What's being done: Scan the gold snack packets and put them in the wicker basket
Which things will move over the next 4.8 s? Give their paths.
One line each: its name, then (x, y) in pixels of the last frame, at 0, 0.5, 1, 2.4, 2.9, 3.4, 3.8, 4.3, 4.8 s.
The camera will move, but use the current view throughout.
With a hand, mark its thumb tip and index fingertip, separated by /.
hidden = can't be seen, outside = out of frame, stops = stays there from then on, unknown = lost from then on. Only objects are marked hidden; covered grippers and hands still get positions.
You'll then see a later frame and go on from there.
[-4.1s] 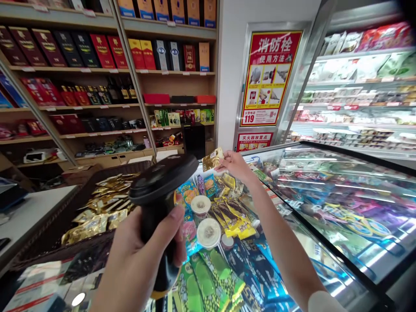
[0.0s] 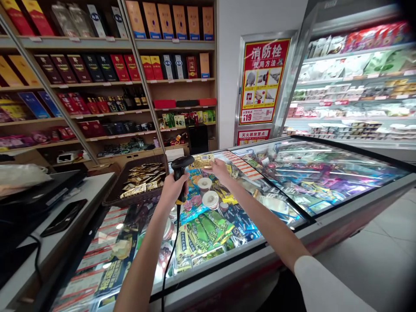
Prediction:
black barcode scanner: (181, 176) (183, 180) (181, 178) (152, 178) (181, 193) (179, 196) (179, 195) hidden hidden
gold snack packet: (209, 175) (204, 166) hidden hidden hidden hidden hidden hidden hidden
left hand: (191, 175)/(185, 183) (192, 178)/(186, 186) (191, 177)/(185, 185) (158, 172)/(159, 176) (186, 191)/(183, 190) (181, 200)/(176, 199) (171, 188)/(167, 176) (190, 199)/(173, 175) (188, 198)/(166, 175)

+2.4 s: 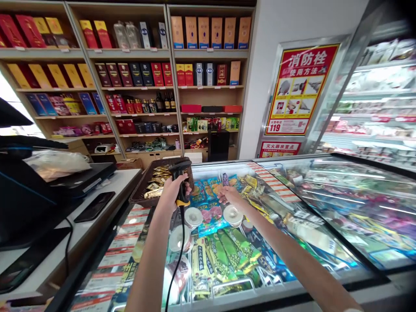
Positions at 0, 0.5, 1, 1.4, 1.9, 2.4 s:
black barcode scanner: (181, 179) (203, 198) (201, 200) (209, 203) hidden hidden
left hand: (188, 174)/(188, 178) (210, 197)/(206, 195) (203, 205)/(197, 203) (202, 194)/(197, 179) (222, 210)/(205, 180) (220, 208)/(198, 179)
right hand: (218, 191)/(219, 193) (240, 193)/(241, 195) (236, 198)/(236, 200) (243, 185)/(239, 176) (231, 204)/(237, 178) (238, 198)/(246, 173)

